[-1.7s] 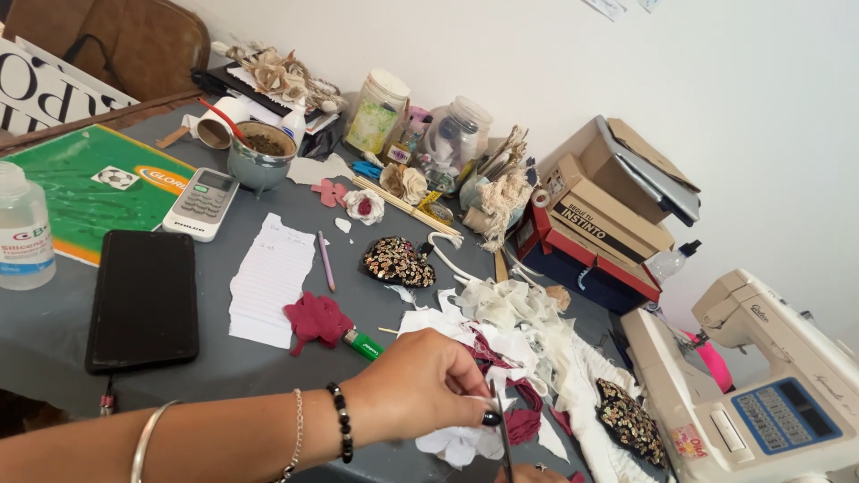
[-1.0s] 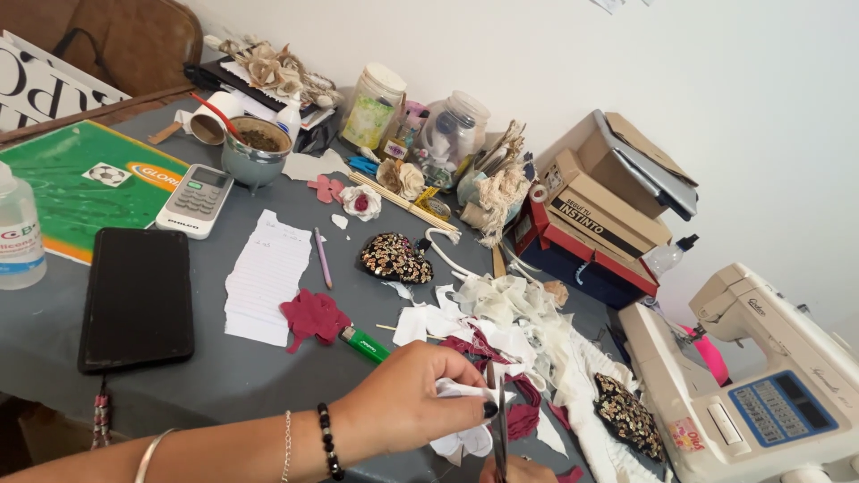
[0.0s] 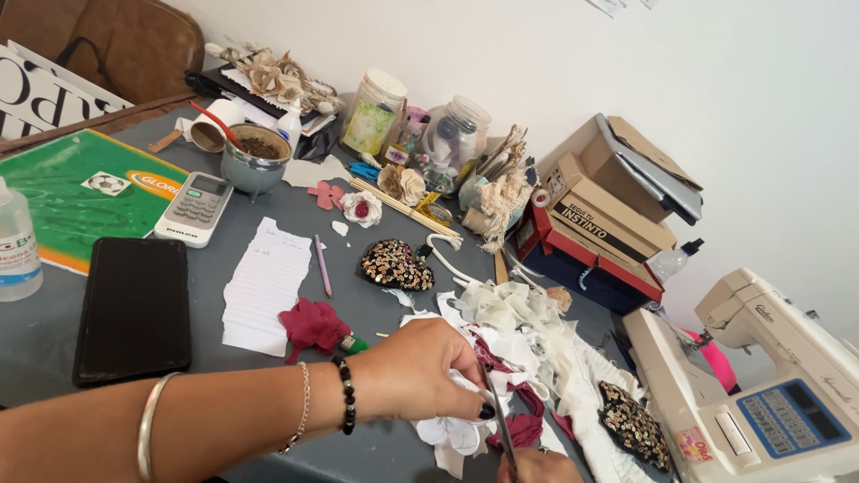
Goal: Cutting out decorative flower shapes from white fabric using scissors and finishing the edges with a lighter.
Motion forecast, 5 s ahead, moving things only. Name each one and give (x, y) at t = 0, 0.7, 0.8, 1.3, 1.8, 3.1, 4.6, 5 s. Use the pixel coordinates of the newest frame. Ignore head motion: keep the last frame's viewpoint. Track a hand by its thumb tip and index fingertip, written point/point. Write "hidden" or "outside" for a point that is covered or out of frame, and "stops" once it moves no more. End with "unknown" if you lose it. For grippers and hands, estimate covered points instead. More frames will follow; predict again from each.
metal scissors: (501, 424) (514, 406) (531, 391) (532, 314) (546, 326) (541, 339) (476, 323) (477, 322)
white fabric piece with flower template: (454, 424) (452, 394) (456, 383) (466, 335) (477, 329) (471, 326) (452, 275) (452, 273)
large white fabric remnant: (450, 459) (431, 425) (432, 419) (430, 395) stops
left hand: (482, 410)/(486, 398) (485, 387)/(485, 373) (484, 372)/(482, 364) (489, 332)/(482, 330) (483, 327)/(485, 321) (472, 335)/(476, 321) (461, 289)/(467, 283) (460, 288)/(470, 278)
right hand: (506, 479)/outside (518, 442)/(506, 448) (526, 431)/(507, 433) (479, 345)/(476, 338) (490, 335)/(489, 335) (493, 336)/(491, 333) (463, 354)/(452, 379) (462, 355)/(460, 378)

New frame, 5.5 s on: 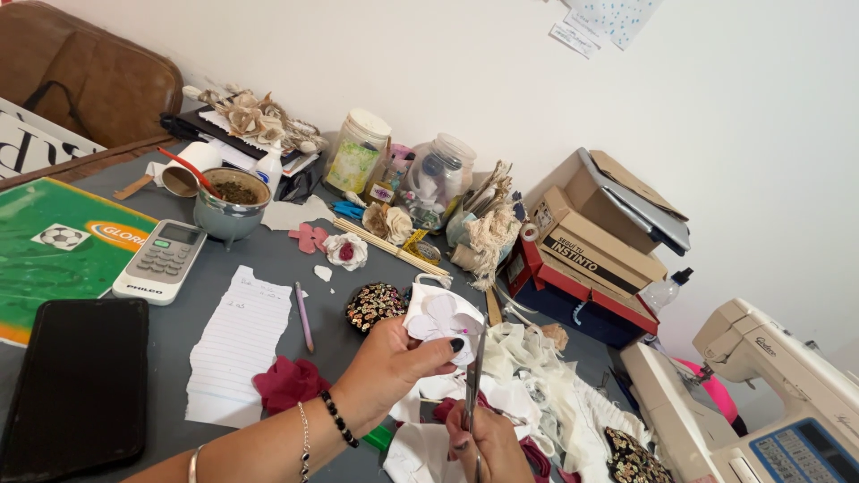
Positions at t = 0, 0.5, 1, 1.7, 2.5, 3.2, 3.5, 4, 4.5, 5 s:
metal scissors: (474, 376) (472, 385) (473, 387) (473, 391) (473, 396) (471, 395) (469, 394) stops
white fabric piece with flower template: (444, 323) (446, 327) (448, 331) (447, 323) (448, 330) (447, 332) (444, 332) (440, 333) (440, 333) (446, 348)
left hand: (454, 342)/(462, 337) (450, 357)/(441, 360) (454, 359)/(439, 360) (451, 354)/(426, 357) (449, 362)/(417, 364) (443, 365)/(409, 364) (436, 366)/(406, 360) (427, 366)/(398, 355) (427, 367)/(400, 357) (429, 380)/(399, 362)
right hand: (460, 422)/(456, 443) (456, 425)/(458, 444) (463, 431)/(460, 446) (464, 436)/(468, 448) (457, 438)/(467, 449) (461, 439)/(470, 448) (460, 439)/(469, 450) stops

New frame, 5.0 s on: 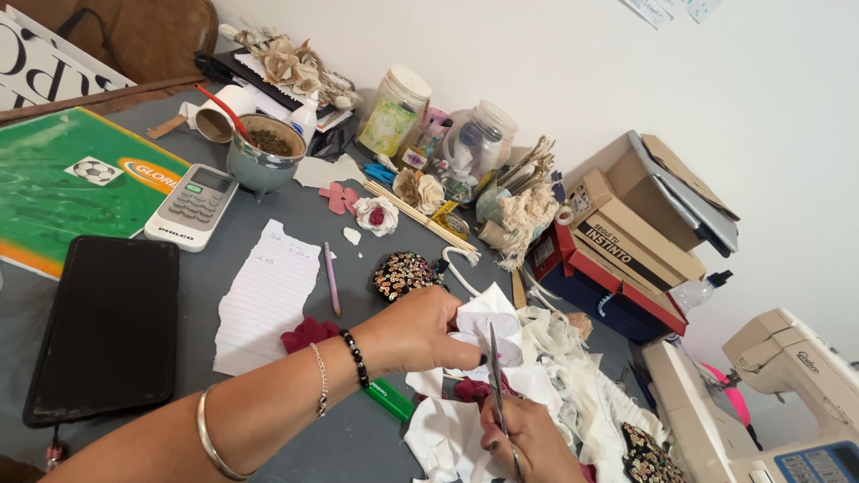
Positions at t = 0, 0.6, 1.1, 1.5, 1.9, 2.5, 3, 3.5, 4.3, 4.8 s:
metal scissors: (495, 374) (495, 378) (522, 377) (522, 379) (517, 360) (512, 362) (510, 370) (509, 367) (509, 366) (502, 365)
white fabric piece with flower template: (489, 329) (491, 322) (497, 342) (501, 357) (508, 382) (514, 382) (517, 394) (508, 390) (500, 388) (483, 392)
left hand: (467, 359)/(438, 338) (476, 357)/(442, 336) (504, 360)/(493, 320) (510, 355)/(506, 348) (514, 362)/(509, 351) (509, 353)/(511, 351) (508, 367)/(507, 372) (502, 363)/(502, 369) (505, 358)/(502, 364) (489, 358)/(486, 362)
right hand: (488, 424)/(495, 438) (490, 424)/(490, 438) (508, 415)/(511, 436) (514, 421)/(511, 440) (516, 428)/(504, 438) (491, 419)/(502, 442) (493, 446)/(495, 440) (492, 426)/(489, 433) (495, 432)/(498, 444) (489, 440)/(503, 446)

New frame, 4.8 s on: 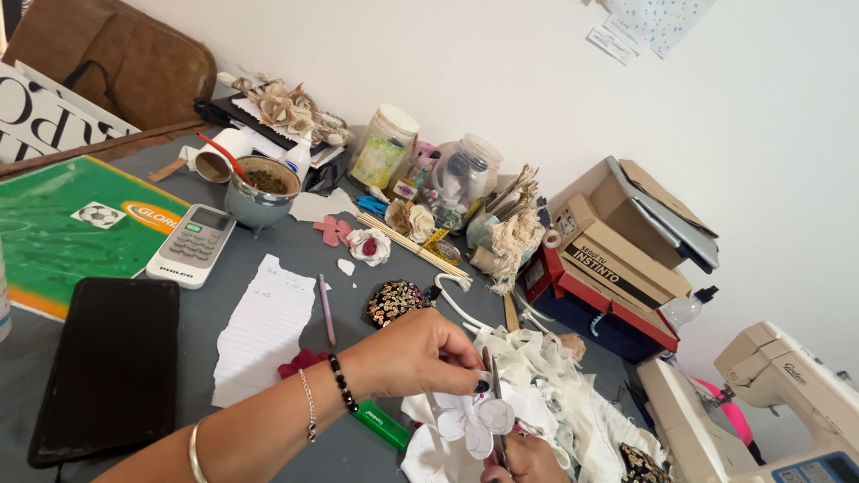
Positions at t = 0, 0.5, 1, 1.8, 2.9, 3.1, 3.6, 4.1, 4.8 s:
metal scissors: (494, 389) (491, 395) (494, 406) (568, 432) (555, 427) (538, 422) (561, 421) (505, 417) (496, 411)
white fabric piece with flower template: (472, 416) (467, 425) (463, 424) (497, 446) (483, 415) (485, 410) (490, 392) (487, 358) (481, 357)
left hand: (477, 382)/(475, 386) (468, 393)/(475, 395) (462, 394)/(469, 397) (506, 450)/(503, 431) (499, 416)/(519, 388) (510, 423)/(524, 379) (509, 410)/(509, 402) (496, 372)/(502, 361) (485, 379)/(481, 333)
right hand: (484, 465)/(498, 472) (488, 460)/(486, 458) (487, 457)/(494, 469) (509, 452)/(507, 446) (496, 443)/(494, 433) (494, 441)/(499, 444) (499, 422)/(504, 425) (492, 457)/(475, 457) (489, 452)/(481, 473)

